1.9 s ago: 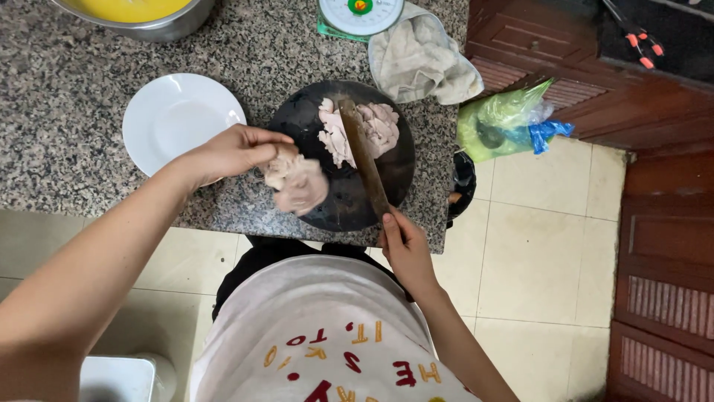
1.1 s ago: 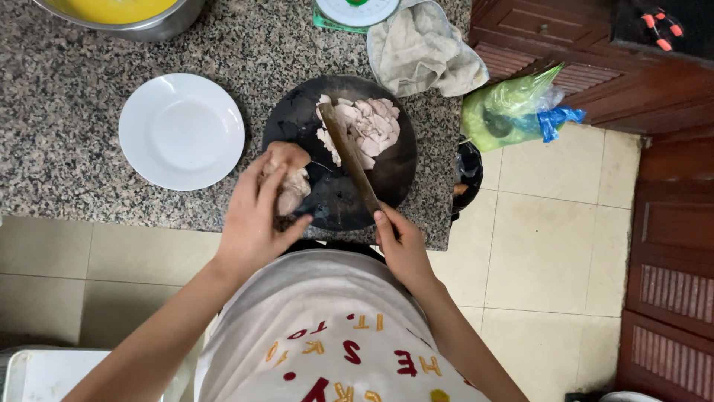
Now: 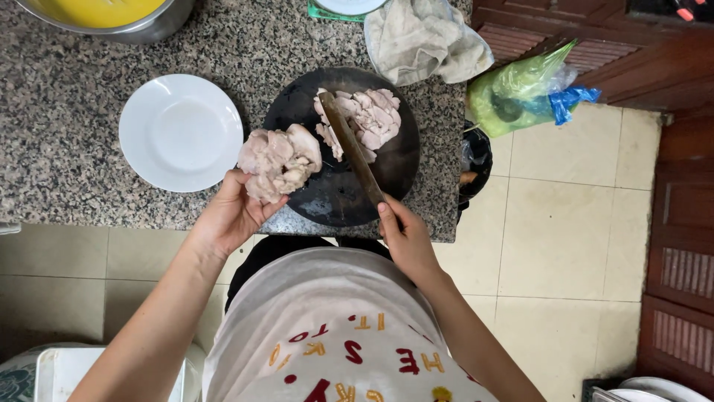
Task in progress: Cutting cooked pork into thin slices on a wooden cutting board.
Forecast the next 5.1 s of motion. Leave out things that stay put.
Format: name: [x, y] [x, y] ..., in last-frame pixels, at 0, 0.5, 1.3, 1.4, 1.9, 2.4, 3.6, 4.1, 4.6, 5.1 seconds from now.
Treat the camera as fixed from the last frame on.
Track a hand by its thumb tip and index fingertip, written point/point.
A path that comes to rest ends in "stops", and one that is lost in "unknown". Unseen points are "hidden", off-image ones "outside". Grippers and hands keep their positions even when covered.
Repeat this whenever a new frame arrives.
cleaver knife with wooden handle: [354, 154] [353, 155] [344, 165] [338, 162] [324, 157] [319, 161] [333, 166] [329, 162] [340, 186] [301, 124]
chunk of cooked pork: [279, 162] [278, 163] [303, 158] [301, 159] [294, 171] [295, 150] [299, 159] [309, 162] [314, 155] [310, 149]
left hand: [251, 169]/[272, 158] [250, 168]/[266, 159] [316, 187]/[303, 156] [303, 189]/[294, 136] [306, 184]/[273, 154] [293, 162]/[276, 125] [287, 145]/[284, 145] [304, 171]/[299, 138] [303, 169]/[302, 146] [307, 168]/[304, 156]
right hand: [380, 209]/[373, 194] [380, 210]/[373, 194] [368, 211]/[363, 195] [365, 211]/[362, 195] [354, 204]/[353, 188] [349, 213]/[349, 186] [360, 219]/[360, 192] [358, 218]/[357, 189] [368, 245]/[369, 216] [331, 188]/[333, 161]

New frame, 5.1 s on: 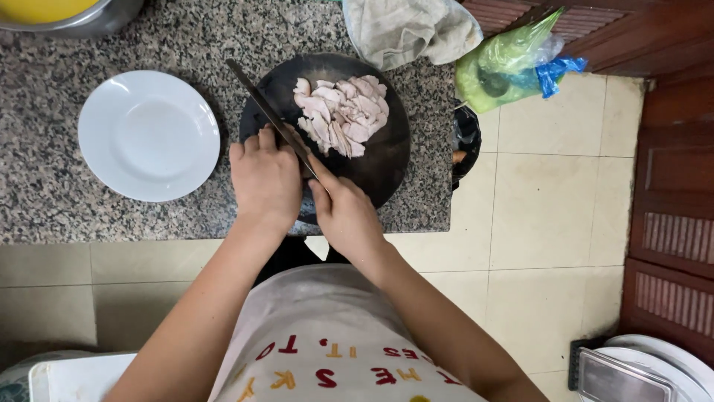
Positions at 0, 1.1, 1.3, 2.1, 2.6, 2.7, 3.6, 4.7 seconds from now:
cleaver knife with wooden handle: [276, 121] [305, 153] [312, 157] [315, 161] [322, 183] [317, 178] [312, 167] [295, 144]
chunk of cooked pork: [290, 145] [302, 162] [305, 163] [303, 162] [297, 156] [296, 155] [301, 166] [300, 165]
left hand: [288, 167]/[284, 153] [300, 164]/[287, 138] [295, 165]/[287, 138] [302, 166]/[285, 138] [287, 166]/[282, 145] [293, 167]/[283, 150] [287, 163]/[279, 138] [295, 169]/[281, 138]
right hand: [315, 188]/[315, 158] [336, 208]/[333, 177] [340, 211]/[337, 184] [344, 209]/[342, 182] [362, 242]/[359, 213] [355, 233]/[352, 205] [347, 220]/[341, 188] [330, 195]/[326, 172]

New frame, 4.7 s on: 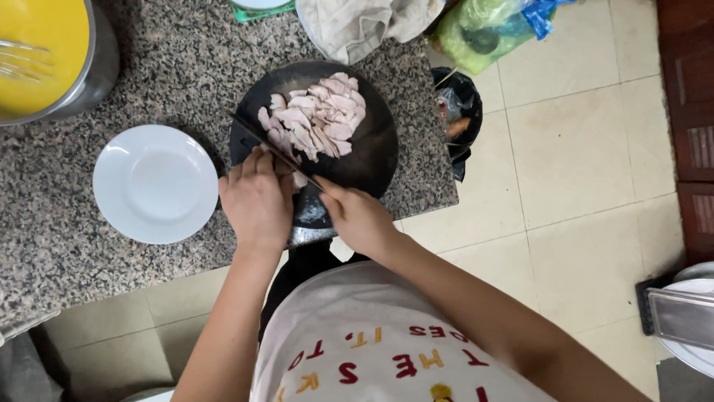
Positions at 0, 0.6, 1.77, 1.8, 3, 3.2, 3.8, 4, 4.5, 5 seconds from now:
cleaver knife with wooden handle: [280, 154] [306, 185] [279, 161] [289, 168] [282, 159] [282, 161] [292, 165] [285, 159] [305, 175] [297, 180]
right hand: [324, 197]/[317, 175] [355, 231]/[345, 202] [329, 208]/[318, 180] [338, 215]/[327, 187] [327, 203]/[320, 179] [327, 207]/[318, 182] [334, 206]/[328, 184] [329, 200]/[322, 178] [352, 221]/[345, 196] [345, 224]/[336, 199]

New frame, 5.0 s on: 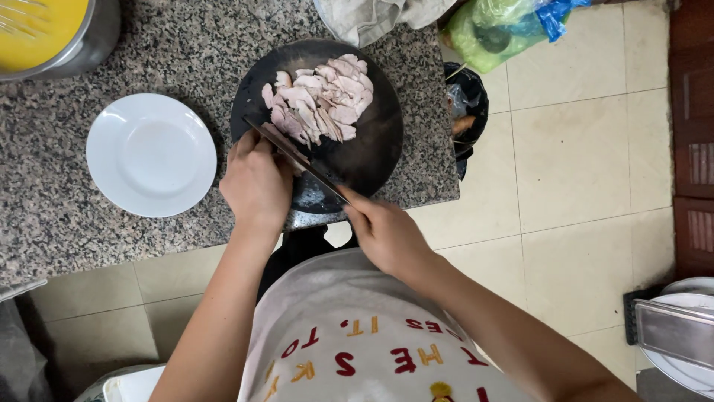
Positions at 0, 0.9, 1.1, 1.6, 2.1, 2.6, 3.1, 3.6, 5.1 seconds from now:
cleaver knife with wooden handle: [299, 163] [298, 157] [282, 145] [282, 143] [270, 132] [325, 145] [393, 140] [413, 148] [94, 189]
chunk of cooked pork: [287, 159] [288, 160] [288, 162] [289, 161] [289, 161] [280, 159] [279, 164] [268, 165] outside
left hand: [279, 163]/[270, 143] [281, 165]/[267, 134] [282, 168]/[269, 138] [281, 165]/[265, 137] [285, 168]/[267, 135] [288, 167]/[246, 134] [294, 181]/[259, 133] [274, 163]/[227, 118] [108, 359]/[88, 373]
right hand: [346, 212]/[338, 185] [341, 205]/[330, 182] [321, 187]/[313, 165] [323, 184]/[316, 163] [313, 175]/[306, 153] [361, 192]/[355, 172] [418, 187]/[407, 199] [431, 187]/[422, 203] [173, 194]/[146, 187]

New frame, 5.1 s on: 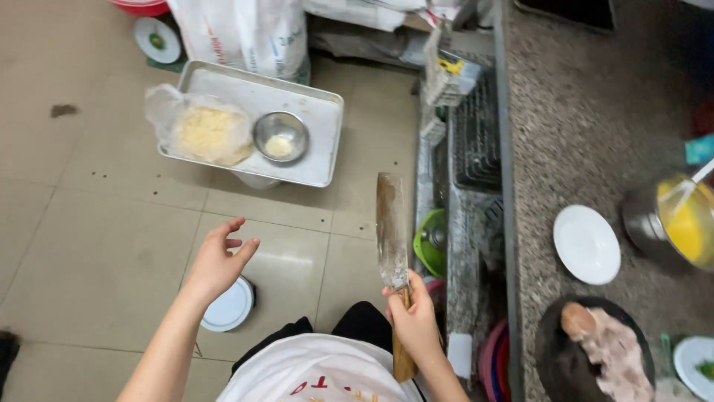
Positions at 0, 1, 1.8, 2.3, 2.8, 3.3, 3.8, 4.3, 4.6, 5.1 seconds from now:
cleaver knife with wooden handle: [393, 240] [213, 126] [10, 33] outside outside outside [297, 62] [416, 163] [450, 195] [460, 200]
left hand: [256, 242]/[240, 220] [90, 319]/[56, 319] outside outside outside outside [193, 61]/[198, 46] [286, 115]/[283, 112] [352, 102]/[353, 97] [425, 114]/[419, 105]
right hand: [391, 295]/[394, 273] [254, 173]/[245, 139] [87, 88]/[68, 67] outside outside [45, 45]/[55, 9] [284, 99]/[300, 89] [403, 194]/[415, 187] [428, 219]/[443, 214] [431, 223]/[448, 220]

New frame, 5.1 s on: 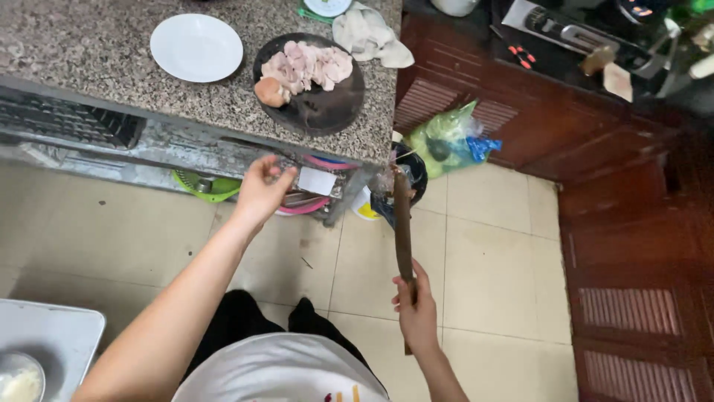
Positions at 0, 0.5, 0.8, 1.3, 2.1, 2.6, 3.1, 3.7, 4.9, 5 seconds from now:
cleaver knife with wooden handle: [403, 232] [358, 217] [339, 209] [342, 217] [341, 207] [330, 194] [344, 209] [366, 203] [424, 228] [428, 233]
chunk of cooked pork: [273, 86] [317, 166] [326, 189] [320, 191] [321, 194] [316, 192] [316, 197] [281, 204] [331, 141] [349, 144]
left hand: [293, 172]/[273, 159] [324, 184]/[295, 161] [323, 207]/[309, 183] [318, 200]/[309, 181] [318, 204]/[310, 185] [316, 205]/[314, 184] [308, 197]/[306, 182] [271, 203]/[292, 195] [320, 129]/[333, 131] [342, 129]/[351, 133]
right hand: [401, 284]/[409, 261] [373, 274]/[378, 255] [356, 266]/[360, 245] [367, 275]/[369, 252] [369, 258]/[370, 236] [353, 234]/[352, 214] [375, 255]/[375, 235] [381, 267]/[382, 247] [417, 292]/[426, 272] [418, 296]/[426, 278]

